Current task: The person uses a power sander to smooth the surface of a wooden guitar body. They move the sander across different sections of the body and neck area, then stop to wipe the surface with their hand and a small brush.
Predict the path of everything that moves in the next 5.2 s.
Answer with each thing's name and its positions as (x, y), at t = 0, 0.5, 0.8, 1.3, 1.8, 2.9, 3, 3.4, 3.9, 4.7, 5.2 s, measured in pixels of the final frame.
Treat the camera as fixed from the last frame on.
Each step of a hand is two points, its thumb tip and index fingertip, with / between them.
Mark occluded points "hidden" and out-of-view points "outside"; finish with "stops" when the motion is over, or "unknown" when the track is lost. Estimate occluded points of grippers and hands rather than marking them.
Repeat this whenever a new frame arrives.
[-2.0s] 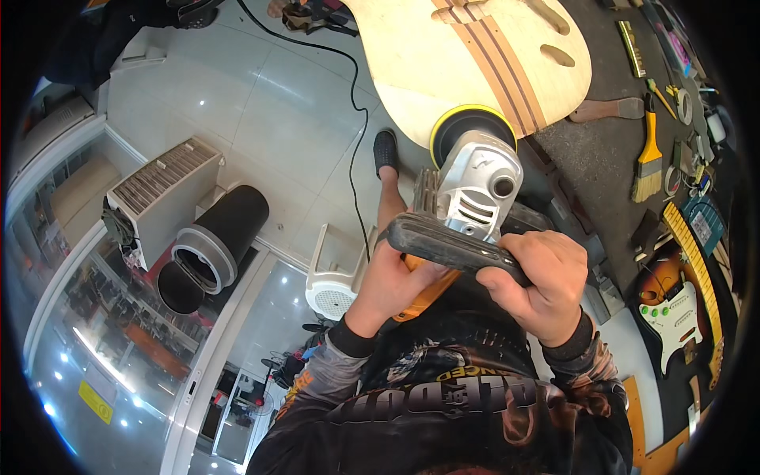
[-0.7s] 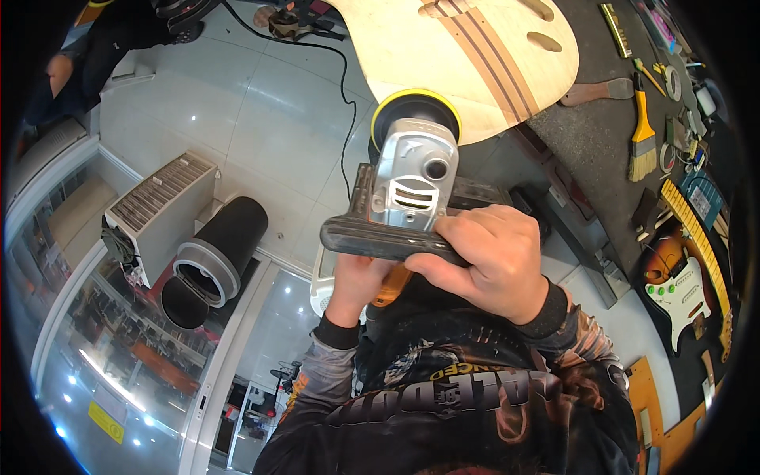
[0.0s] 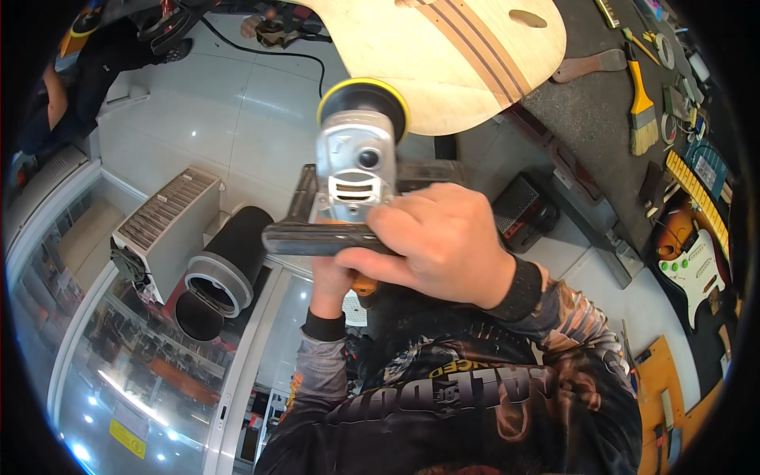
silver and orange power sander with yellow pad: (354, 190) (347, 189) (348, 190) (386, 199) (420, 201) (413, 196) (435, 196) (434, 197) (389, 191) (371, 194) (443, 196)
left hand: (360, 238)/(346, 221) (346, 231)/(345, 214) (343, 226)/(340, 205) (382, 236)/(362, 203) (408, 238)/(396, 213) (406, 236)/(389, 210) (424, 240)/(409, 213) (429, 243)/(414, 216) (388, 234)/(377, 219) (370, 240)/(371, 213) (429, 238)/(424, 224)
right hand: (349, 260)/(397, 237) (341, 257)/(392, 238) (345, 259)/(394, 238) (393, 266)/(435, 244) (433, 274)/(458, 238) (422, 267)/(466, 247) (443, 264)/(469, 234) (442, 266)/(469, 235) (394, 255)/(444, 240) (372, 261)/(419, 238) (456, 265)/(488, 242)

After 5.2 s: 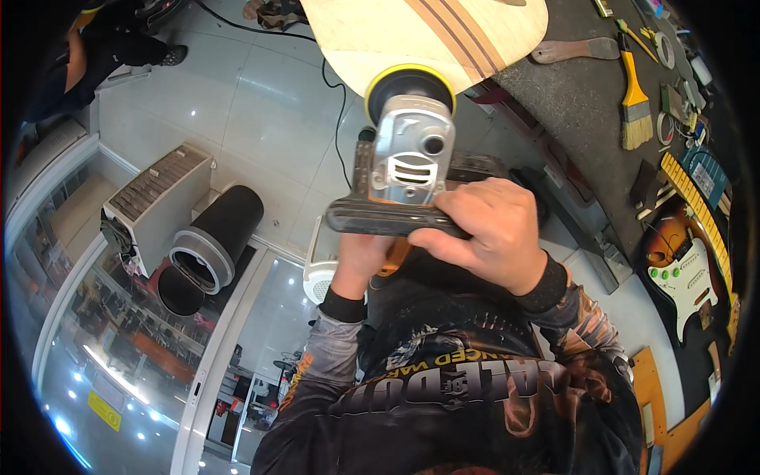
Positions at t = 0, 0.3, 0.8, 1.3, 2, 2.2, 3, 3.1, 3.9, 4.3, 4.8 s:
silver and orange power sander with yellow pad: (410, 172) (416, 174) (341, 165) (382, 172) (390, 173) (397, 177) (298, 153) (308, 158) (406, 190) (312, 240) (231, 241)
left hand: (398, 218)/(395, 204) (408, 224)/(391, 195) (325, 252)/(353, 220) (373, 216)/(365, 193) (390, 229)/(382, 195) (388, 226)/(379, 193) (290, 203)/(305, 201) (301, 215)/(309, 194) (388, 234)/(382, 209) (303, 271)/(312, 247) (229, 277)/(254, 256)
right hand: (411, 239)/(448, 217) (412, 239)/(446, 215) (324, 227)/(378, 213) (373, 237)/(413, 217) (376, 239)/(416, 217) (389, 241)/(414, 210) (281, 213)/(329, 193) (294, 220)/(342, 203) (405, 261)/(434, 235) (407, 74)/(409, 22) (426, 69)/(438, 24)

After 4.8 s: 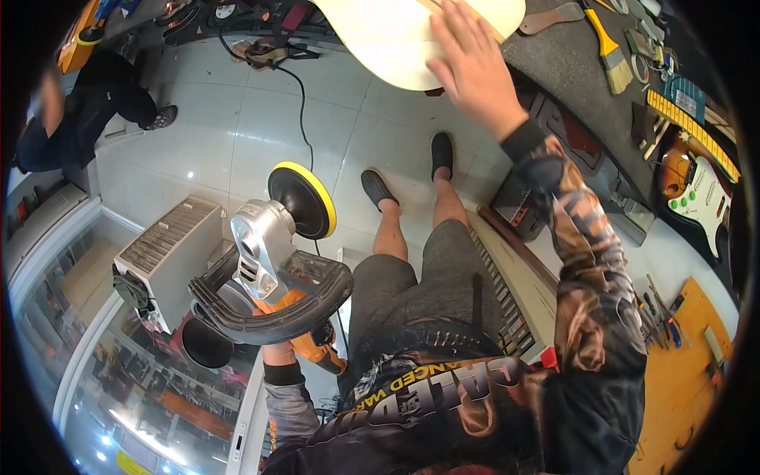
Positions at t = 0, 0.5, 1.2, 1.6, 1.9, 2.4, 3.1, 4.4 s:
silver and orange power sander with yellow pad: (261, 272) (258, 271) (323, 191) (356, 164) (376, 163) (388, 163) (431, 155) (453, 151)
left hand: (265, 309)/(288, 286) (252, 300)/(288, 278) (346, 241)/(326, 218) (370, 221)/(346, 211) (391, 218)/(360, 206) (408, 219)/(371, 201) (441, 217)/(401, 196) (457, 213)/(432, 188)
right hand: (431, 60)/(433, 17) (386, 68)/(388, 21) (367, 244)/(380, 199) (401, 212)/(445, 163) (426, 209)/(457, 159) (444, 206)/(473, 157) (487, 202)/(510, 155) (491, 205)/(514, 161)

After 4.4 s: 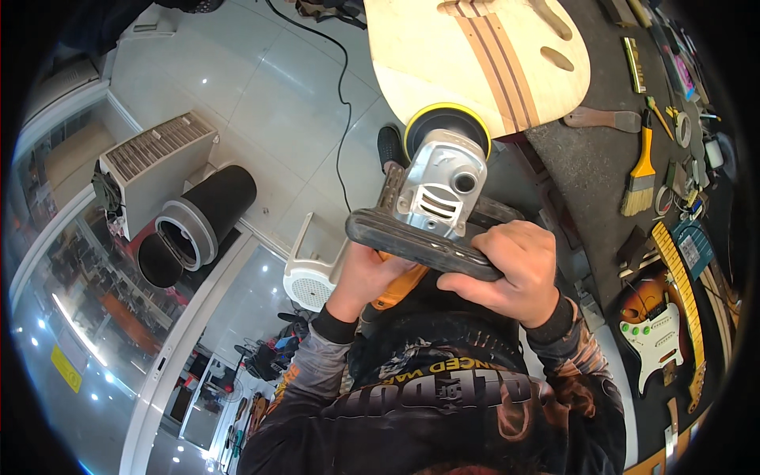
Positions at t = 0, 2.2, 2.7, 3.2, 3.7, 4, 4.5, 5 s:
silver and orange power sander with yellow pad: (436, 207) (417, 182) (398, 189) (370, 180) (314, 151) (325, 151) (318, 144) (314, 137)
left hand: (415, 257)/(405, 222) (395, 237)/(389, 203) (382, 245)/(371, 211) (361, 241)/(335, 196) (314, 223)/(303, 206) (321, 224)/(311, 206) (314, 220)/(307, 201) (312, 208)/(306, 189)
right hand: (437, 283)/(480, 255) (402, 262)/(451, 226) (394, 267)/(442, 231) (373, 257)/(414, 214) (321, 212)/(376, 178) (330, 212)/(387, 180) (328, 202)/(387, 170) (326, 195)/(384, 164)

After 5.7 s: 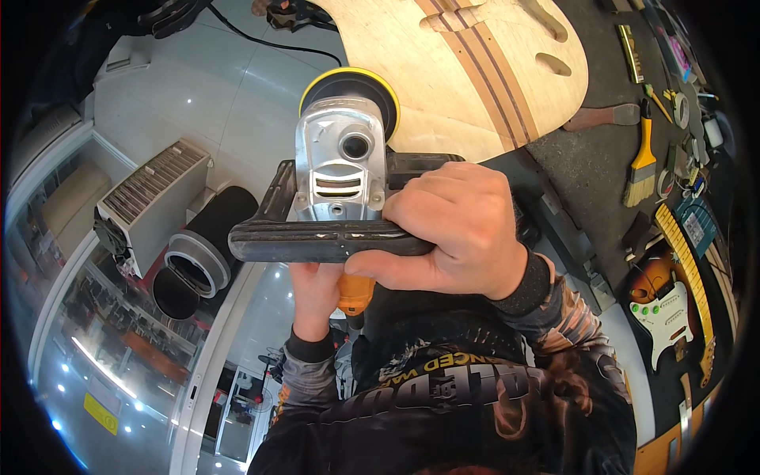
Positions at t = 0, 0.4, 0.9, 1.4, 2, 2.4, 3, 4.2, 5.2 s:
silver and orange power sander with yellow pad: (338, 186) (300, 182) (309, 182) (320, 181) (362, 186) (351, 186) (384, 193) (406, 199) (331, 180)
left hand: (336, 249)/(325, 228) (309, 244)/(290, 216) (318, 245)/(304, 222) (327, 244)/(312, 221) (357, 248)/(339, 222) (355, 245)/(342, 224) (378, 251)/(363, 226) (391, 252)/(380, 227) (337, 238)/(329, 217)
right hand: (354, 262)/(406, 226) (317, 259)/(377, 221) (330, 252)/(407, 222) (348, 254)/(399, 217) (387, 261)/(435, 224) (385, 258)/(433, 222) (419, 268)/(461, 231) (436, 271)/(488, 243) (358, 247)/(419, 221)

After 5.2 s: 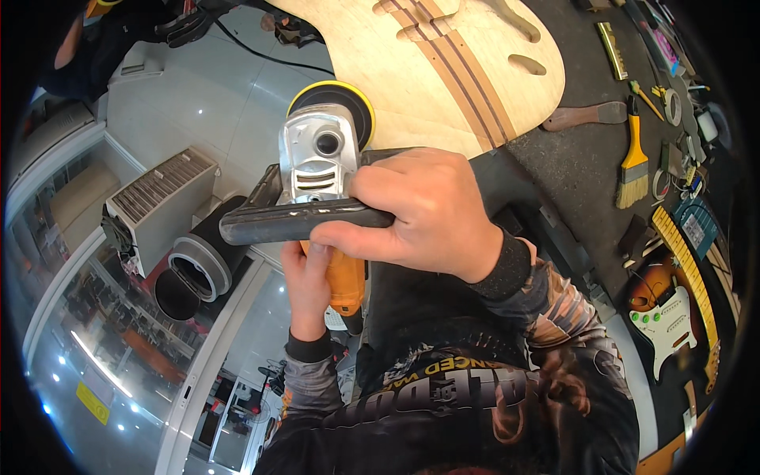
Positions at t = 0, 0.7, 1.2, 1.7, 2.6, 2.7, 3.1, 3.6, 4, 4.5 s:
silver and orange power sander with yellow pad: (317, 179) (389, 196) (392, 199) (373, 194) (404, 201) (385, 197) (428, 209) (438, 212) (442, 211) (435, 207)
left hand: (324, 237)/(319, 219) (378, 250)/(369, 231) (386, 253)/(371, 228) (373, 250)/(364, 229) (398, 253)/(387, 232) (385, 251)/(373, 230) (417, 259)/(401, 232) (425, 259)/(409, 234) (424, 259)/(412, 238) (416, 258)/(401, 231)
right hand: (333, 234)/(390, 211) (414, 260)/(474, 241) (422, 268)/(466, 236) (411, 257)/(457, 230) (433, 269)/(469, 236) (421, 265)/(458, 233) (455, 279)/(491, 246) (464, 283)/(497, 247) (464, 282)/(498, 248) (459, 278)/(494, 243)

